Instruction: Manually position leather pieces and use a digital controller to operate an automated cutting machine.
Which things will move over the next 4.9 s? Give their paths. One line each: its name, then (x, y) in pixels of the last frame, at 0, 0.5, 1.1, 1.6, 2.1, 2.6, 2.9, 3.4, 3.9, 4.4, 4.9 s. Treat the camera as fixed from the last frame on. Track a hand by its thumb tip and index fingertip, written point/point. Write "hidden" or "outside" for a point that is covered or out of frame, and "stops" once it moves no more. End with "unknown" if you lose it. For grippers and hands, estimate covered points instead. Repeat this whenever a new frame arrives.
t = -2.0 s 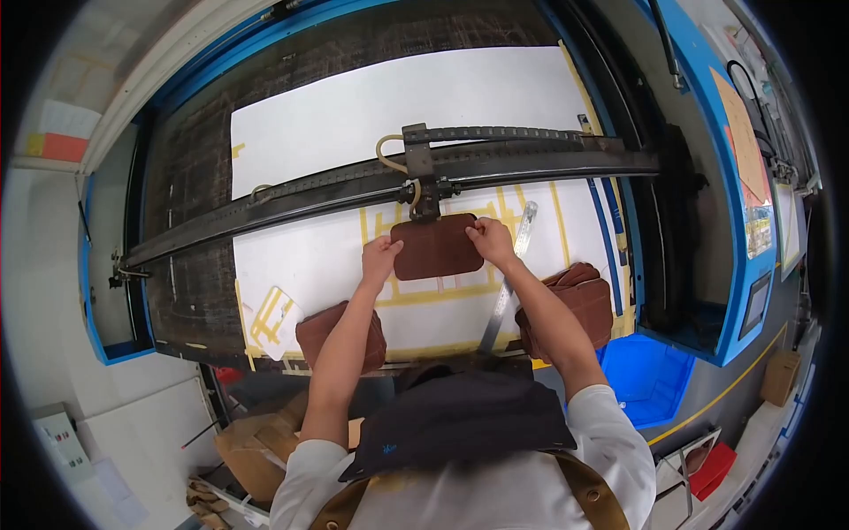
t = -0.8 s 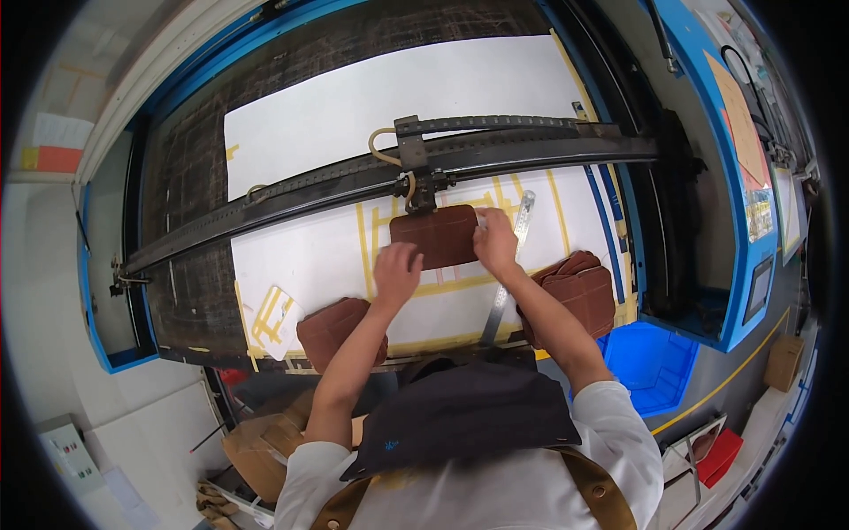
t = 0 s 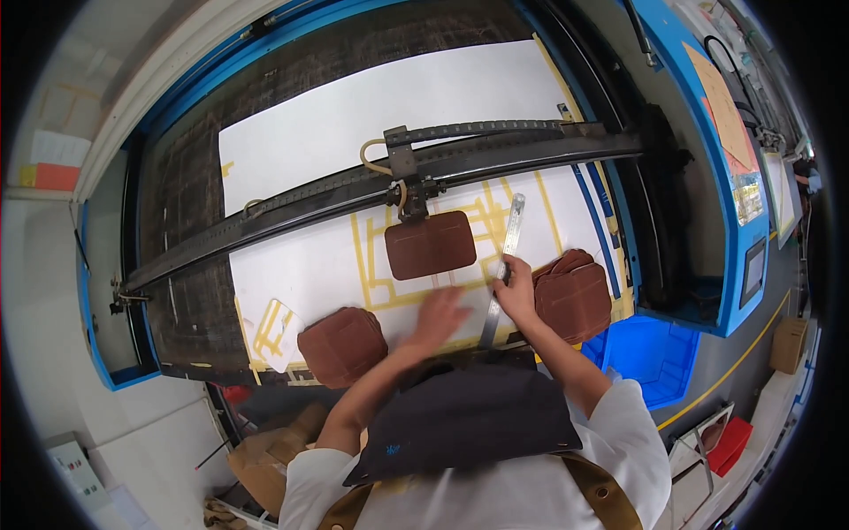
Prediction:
steel ruler: (504, 270) (508, 268) (451, 263) (440, 266) stops
left hand: (467, 311)/(461, 288) (482, 313)/(478, 283) (460, 318)/(443, 292) (457, 315)/(441, 292) (454, 315)/(446, 297) (445, 272)/(439, 249) (453, 277)/(455, 256) (449, 273)/(446, 254) (448, 273)/(446, 256) (436, 281)/(440, 262) (421, 289)/(422, 269)
right hand: (495, 282)/(502, 257) (501, 294)/(513, 274) (452, 280)/(462, 243) (444, 278)/(448, 239) (442, 276)/(448, 241) (456, 254)/(456, 226) (452, 243)/(449, 215) (467, 249)/(467, 224) (467, 251)/(470, 225) (474, 264)/(477, 242) (458, 279)/(459, 248)

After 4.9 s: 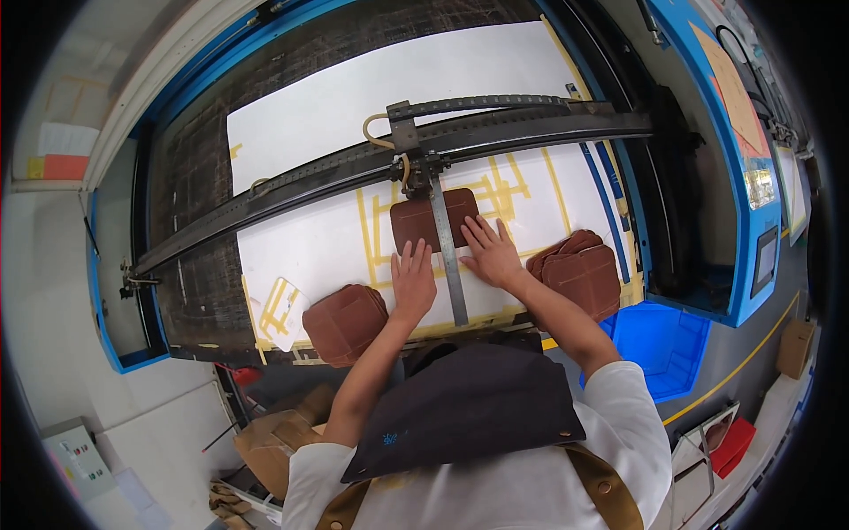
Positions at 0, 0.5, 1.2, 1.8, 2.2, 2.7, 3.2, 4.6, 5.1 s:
steel ruler: (448, 249) (448, 249) (448, 249) (448, 248) (448, 246) (480, 246) (517, 257) stops
brown leather piece: (582, 281) (582, 281) (582, 281) (582, 281) (582, 281) (582, 281) (582, 281) (571, 285) (571, 300)
left hand: (428, 268)/(428, 247) (446, 247)/(456, 218) (447, 250)/(452, 227) (452, 298)/(447, 283) (454, 295)/(449, 280) (471, 299)/(471, 283) (470, 299)/(473, 288) (478, 310)/(479, 300) (494, 313)/(492, 285)
right hand: (464, 258)/(466, 227) (461, 233)/(456, 206) (474, 225)/(473, 199) (467, 291)/(469, 275) (462, 285)/(466, 278) (483, 294)/(484, 292) (783, 303)/(785, 298) (602, 258)/(610, 249) (595, 289)/(592, 280)

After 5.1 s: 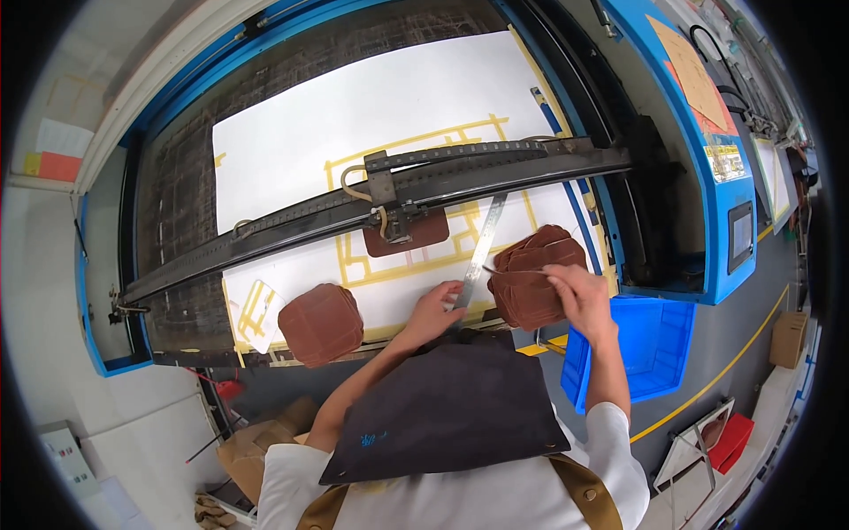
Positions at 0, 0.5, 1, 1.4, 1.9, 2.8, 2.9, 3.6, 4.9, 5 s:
brown leather piece: (533, 288) (499, 293) (451, 298) (442, 302) (447, 298) (442, 300) (440, 300) (436, 303) (444, 303) (444, 303)
left hand: (464, 312)/(461, 285) (461, 307)/(470, 285) (414, 293)/(422, 294) (408, 289)/(410, 296) (421, 289)/(418, 299) (419, 293)/(409, 304) (417, 293)/(407, 305) (411, 293)/(402, 305) (419, 294)/(414, 303) (419, 294)/(414, 304)
right hand: (557, 276)/(554, 267) (521, 263)/(517, 257) (471, 268)/(475, 267) (465, 279)/(470, 275) (474, 272)/(483, 267) (466, 275)/(478, 272) (465, 275)/(476, 271) (462, 278)/(472, 277) (468, 275)/(479, 273) (469, 275)/(479, 273)

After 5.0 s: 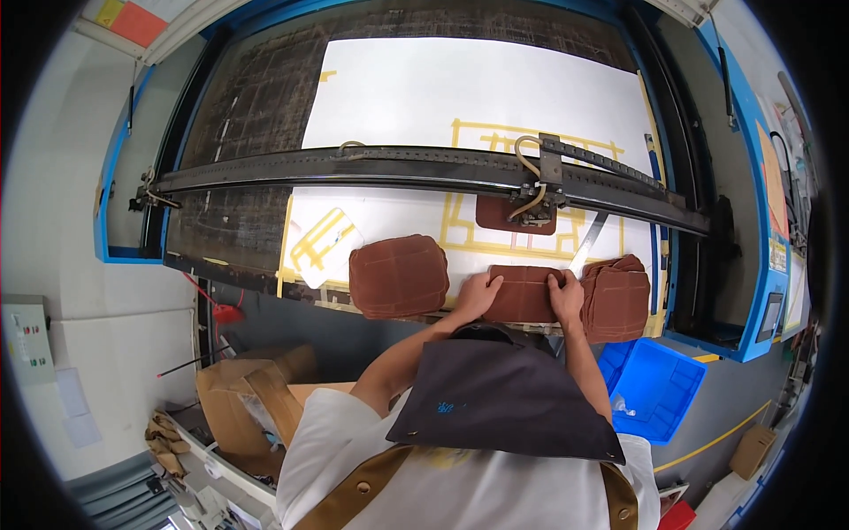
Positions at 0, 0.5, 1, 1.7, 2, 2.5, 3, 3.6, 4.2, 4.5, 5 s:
brown leather piece: (516, 213) (516, 213) (518, 208) (456, 244) (399, 279) stops
brown leather piece: (521, 294) (524, 294) (523, 294) (522, 296) (522, 296) (520, 294) (525, 289) (515, 211) stops
left hand: (501, 277)/(489, 286) (503, 276)/(491, 284) (496, 213)/(475, 185) (452, 248)/(442, 221) (368, 295)/(352, 278) (480, 302)/(473, 269) (493, 300)/(489, 292) (487, 198)/(480, 200) (483, 216)/(475, 196) (492, 219)/(489, 203) (520, 230)/(521, 198)
right hand: (551, 275)/(557, 277) (553, 276)/(559, 277) (550, 277)/(557, 278) (552, 279)/(558, 281) (554, 278)/(559, 278) (552, 285)/(554, 282) (559, 266)/(560, 270) (547, 196)/(554, 208) (547, 217)/(550, 207) (556, 224)/(566, 207) (560, 276)/(585, 259)

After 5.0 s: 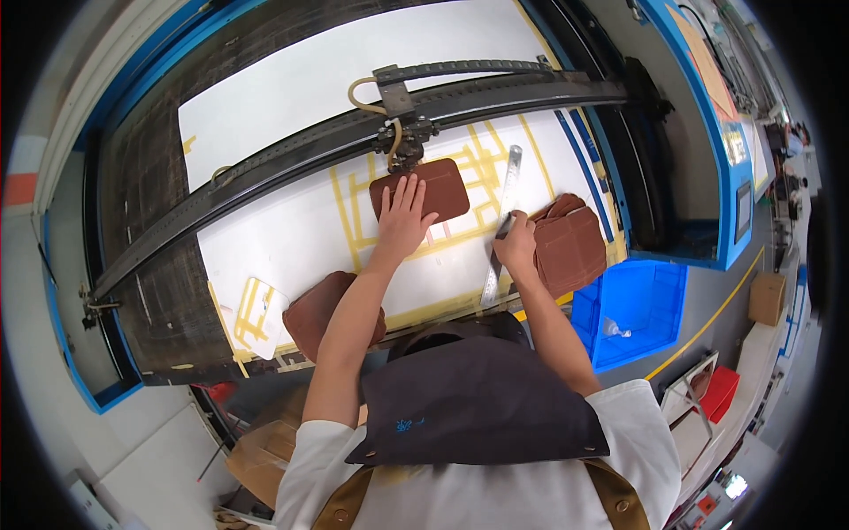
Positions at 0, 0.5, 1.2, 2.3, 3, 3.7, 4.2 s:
steel ruler: (504, 227) (459, 223) (435, 229) (436, 229) (449, 218) (496, 224) (496, 224)
left hand: (435, 214)/(422, 182) (422, 224)/(413, 197) (422, 220)/(434, 197) (433, 275)/(440, 253) (441, 279)/(445, 257) (442, 286)/(450, 275) (443, 284)/(452, 273)
right hand: (496, 241)/(516, 213) (459, 233)/(464, 208) (437, 232)/(441, 198) (447, 259)/(457, 238) (459, 253)/(461, 245) (754, 240)/(757, 237) (747, 219)/(743, 216)

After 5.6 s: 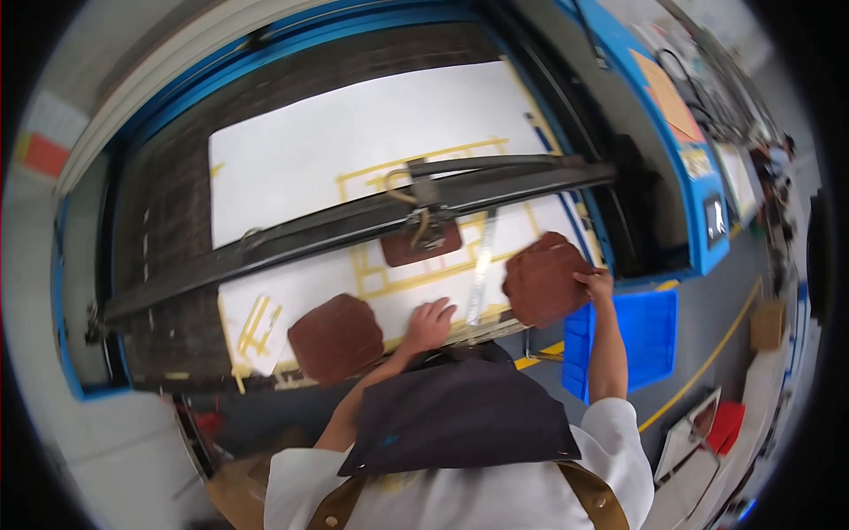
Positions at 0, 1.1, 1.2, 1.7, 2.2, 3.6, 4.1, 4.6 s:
brown leather piece: (548, 282) (442, 315) (436, 315) (433, 313) (434, 311) stops
left hand: (447, 318)/(452, 306) (418, 315)/(416, 310) (412, 314)/(409, 309) (412, 318)/(404, 311) (415, 314)/(411, 313) (417, 316)/(410, 314) (396, 302)/(387, 301) (372, 262)/(369, 262)
right hand: (577, 274)/(590, 274) (473, 312)/(478, 308) (464, 308)/(470, 307) (462, 303)/(473, 303) (457, 300)/(465, 298) (459, 300)/(464, 297) stops

